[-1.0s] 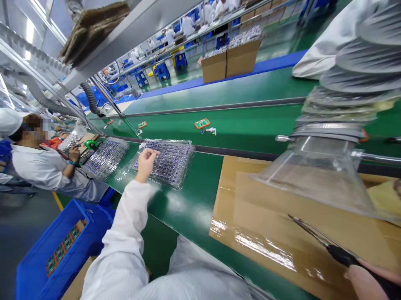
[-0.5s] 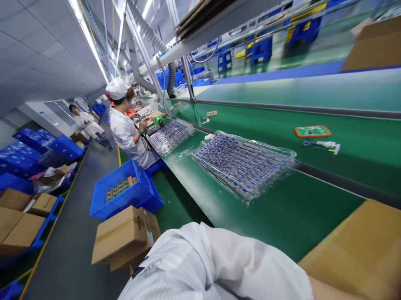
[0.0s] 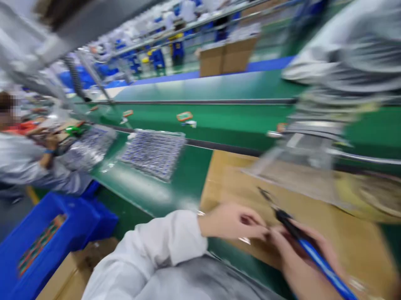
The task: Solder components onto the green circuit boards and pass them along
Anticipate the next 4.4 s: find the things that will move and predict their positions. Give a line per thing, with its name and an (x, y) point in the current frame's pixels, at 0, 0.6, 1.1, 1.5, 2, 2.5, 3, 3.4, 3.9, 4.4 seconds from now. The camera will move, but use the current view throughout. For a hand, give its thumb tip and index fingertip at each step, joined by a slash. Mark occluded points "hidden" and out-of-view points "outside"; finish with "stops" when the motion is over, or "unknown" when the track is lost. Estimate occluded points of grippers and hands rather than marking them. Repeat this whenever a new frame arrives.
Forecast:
blue and black soldering iron: hidden (313, 251) (309, 258) (306, 255) (321, 254) (323, 258) (324, 261) (321, 269) (304, 257) (351, 272)
small blue wired component: (248, 220) (245, 215) (244, 219) (247, 219) (265, 230) (265, 230) (265, 230) (265, 230) (242, 219) (237, 206)
green circuit board in orange frame: (281, 128) (281, 128) (281, 128) (281, 128) (281, 128) (247, 127) (253, 191) (267, 211) (270, 211) (264, 212)
left hand: (273, 237)/(267, 236) (267, 226)/(263, 228) (270, 230)/(263, 233) (273, 230)/(266, 235) (237, 144)/(239, 144) (239, 140)/(238, 141) (212, 191)/(224, 199) (244, 211)/(259, 210) (266, 232)/(259, 235) (243, 207)/(241, 213)

